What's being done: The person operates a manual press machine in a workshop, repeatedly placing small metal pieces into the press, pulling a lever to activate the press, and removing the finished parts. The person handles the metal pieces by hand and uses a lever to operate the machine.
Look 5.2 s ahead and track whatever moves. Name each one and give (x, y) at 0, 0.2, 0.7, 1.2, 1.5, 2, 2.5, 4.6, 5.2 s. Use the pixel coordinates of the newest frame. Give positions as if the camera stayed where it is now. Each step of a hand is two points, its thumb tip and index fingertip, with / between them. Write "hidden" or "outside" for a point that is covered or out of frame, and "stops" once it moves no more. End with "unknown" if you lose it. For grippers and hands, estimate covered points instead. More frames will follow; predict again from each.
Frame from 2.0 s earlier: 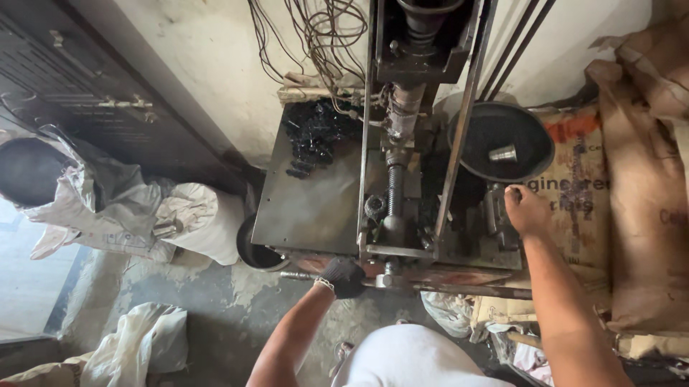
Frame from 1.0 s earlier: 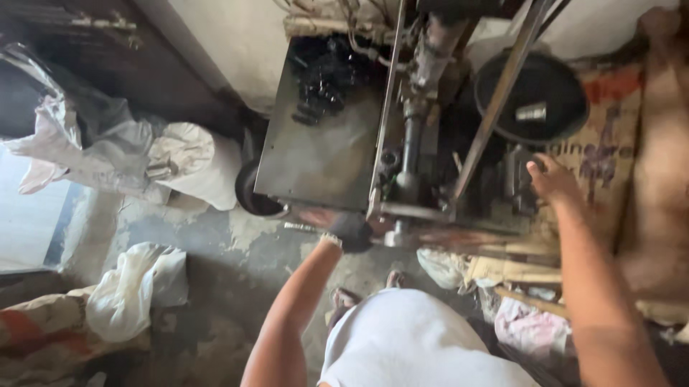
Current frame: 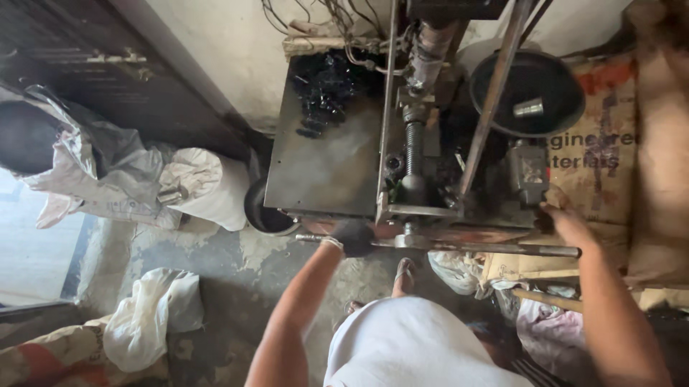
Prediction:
small steel cup: (529, 109) (529, 109) (529, 109) (529, 109) (529, 109) (522, 96) (506, 102) outside (559, 99)
long steel screw handle bar: (431, 244) (442, 241) (445, 246) (441, 246) (433, 248) (428, 253) (431, 251) stops
short black switch lever: (547, 206) (562, 189) (569, 188) (564, 192) (566, 191) (566, 191) (566, 191) (566, 191) (564, 175)
left hand: (377, 247)/(370, 240) (370, 241)/(359, 242) stops
right hand: (542, 202)/(543, 185) (565, 199)/(555, 185) (575, 194)/(557, 187) (564, 195)/(559, 194) (551, 153)/(553, 154) (535, 92)/(530, 99) (521, 94)/(516, 108) outside (555, 97)/(564, 100)

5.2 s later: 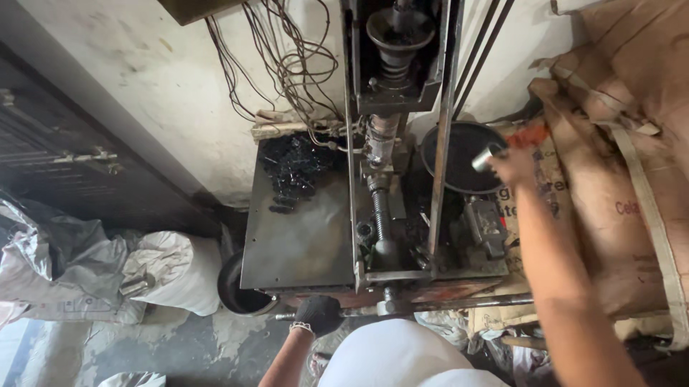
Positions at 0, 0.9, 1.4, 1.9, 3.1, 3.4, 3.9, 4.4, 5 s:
long steel screw handle bar: (407, 307) (413, 309) (405, 302) (405, 311) (426, 311) (430, 314) (422, 315) (423, 312) (423, 310)
short black switch lever: (507, 223) (500, 202) (499, 198) (502, 193) (521, 252) (524, 247) (528, 238) stops
left hand: (343, 314)/(334, 314) (347, 312)/(340, 312) (343, 305)/(339, 306) (345, 313)/(338, 314) (324, 316)/(320, 317) (324, 317)/(320, 317) (323, 312)/(322, 310) stops
right hand: (483, 157)/(491, 158) (492, 201)/(493, 201) (496, 195)/(500, 195) (501, 189)/(506, 196) (514, 249)/(519, 233) (480, 191)/(481, 187) (415, 152)/(415, 142) (408, 160)/(410, 152) (472, 138)/(472, 137)

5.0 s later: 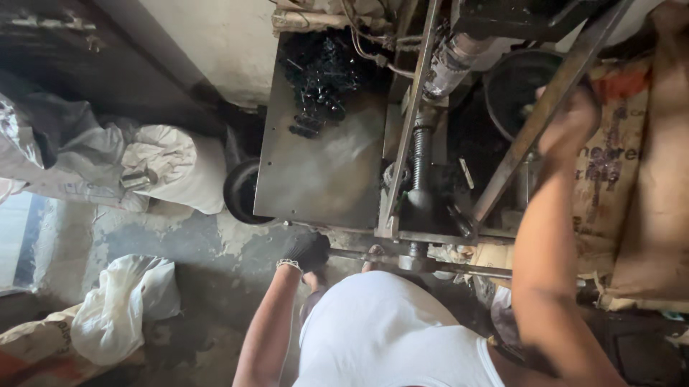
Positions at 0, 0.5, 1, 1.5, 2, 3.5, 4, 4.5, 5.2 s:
long steel screw handle bar: (425, 264) (426, 262) (433, 275) (439, 274) (454, 271) (450, 284) stops
thick metal mold block: hidden hidden hidden hidden hidden hidden (382, 103) (310, 183) (337, 179)
left hand: (323, 254)/(323, 251) (324, 255)/(321, 252) (319, 260)/(314, 258) (356, 265)/(362, 250) (303, 217)/(309, 210) (402, 92)/(387, 78) (375, 118)/(361, 96) (318, 206)/(298, 168) (340, 209)/(339, 151)
right hand: (548, 93)/(548, 91) (650, 205)/(683, 201) (615, 280)/(589, 274) (526, 274)/(518, 272) (339, 254)/(344, 245) (439, 112)/(437, 114) (445, 151)/(447, 143) (406, 200)/(416, 196) (413, 198)/(414, 192)

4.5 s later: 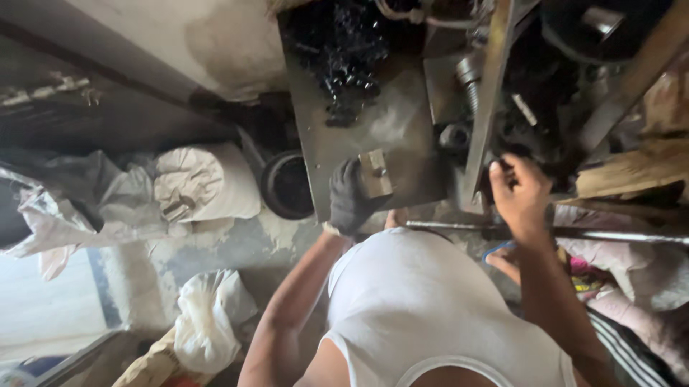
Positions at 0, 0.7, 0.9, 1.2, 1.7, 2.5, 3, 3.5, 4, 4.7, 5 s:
thick metal mold block: (374, 173) (414, 165) (406, 173) (404, 175) (352, 178) (346, 179) (349, 181) (347, 181) (342, 176) (377, 164) (410, 88)
square mold plate with cavities: hidden (419, 176) (409, 178) (408, 177) (390, 166) (390, 166) (390, 166) (386, 170) (361, 177) (387, 168) (418, 94)
left hand: (388, 194)/(357, 161) (425, 196)/(407, 133) (414, 188)/(416, 134) (407, 192)/(415, 138) (366, 201)/(342, 149) (357, 204)/(320, 151) (358, 205)/(333, 160) (358, 208)/(331, 157) (347, 207)/(330, 155) (383, 177)/(364, 154) (421, 107)/(397, 90)
right hand: (493, 164)/(502, 156) (502, 160)/(502, 153) (500, 158)/(505, 151) (502, 158)/(506, 152) (421, 175)/(419, 170) (401, 165)/(395, 161) (394, 117)/(393, 112) (404, 190)/(395, 163) (369, 204)/(350, 163) (509, 169)/(517, 155) (502, 158)/(509, 149)

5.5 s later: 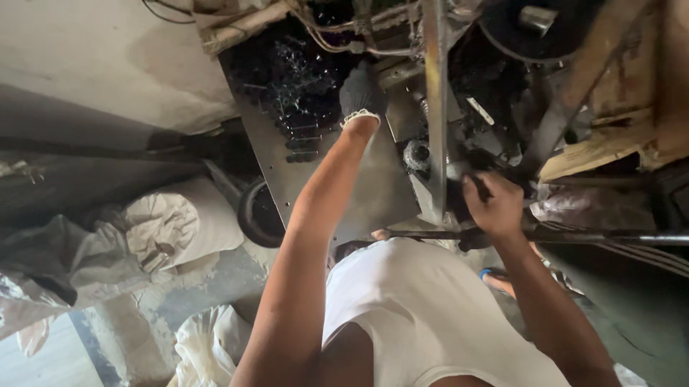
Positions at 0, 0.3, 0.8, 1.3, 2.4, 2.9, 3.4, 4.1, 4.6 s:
long steel screw handle bar: (533, 235) (533, 235) (533, 235) (545, 223) (518, 203) (504, 221) (493, 215) (476, 212) (464, 212)
left hand: (377, 83)/(371, 67) (390, 94)/(385, 89) (406, 87)/(399, 83) (357, 204)/(358, 187) (346, 231)/(345, 216) (421, 262)/(430, 237) (386, 260)/(376, 256) (406, 260)/(396, 259) (407, 255)/(402, 254)
right hand: (467, 179)/(473, 175) (468, 180)/(475, 178) (474, 180)/(479, 181) (590, 258)/(603, 246) (537, 218)/(517, 237) unknown

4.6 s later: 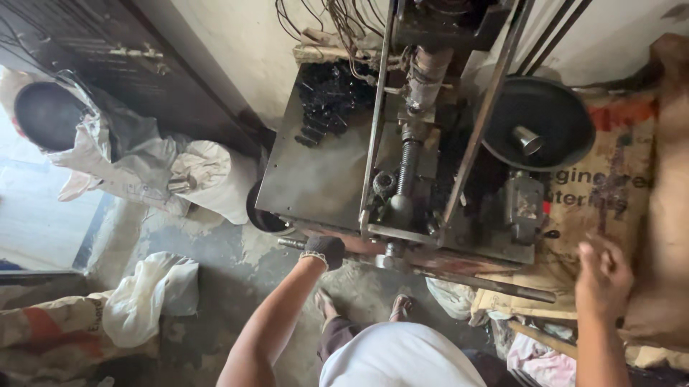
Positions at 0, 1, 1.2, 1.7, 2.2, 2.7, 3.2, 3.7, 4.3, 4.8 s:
short black switch lever: (550, 234) (537, 184) (539, 185) (539, 185) (544, 188) (544, 186) (546, 186) (548, 189) (563, 188) (544, 230)
left hand: (337, 255)/(335, 255) (337, 254)/(337, 254) (337, 255)/(338, 254) (339, 252)/(341, 253) (349, 255)/(336, 255) (350, 254)/(339, 254) (351, 254)/(338, 254) (351, 260)/(340, 256) (353, 255)/(341, 256) (350, 254)/(342, 252)
right hand: (579, 247)/(584, 241) (536, 181)/(540, 174) (536, 180)/(543, 173) (534, 179)/(540, 173) (540, 180)/(544, 174) (542, 177)/(543, 172) (542, 178)/(543, 172) (544, 181)/(545, 176) (565, 180)/(561, 173) (542, 215)/(544, 212)

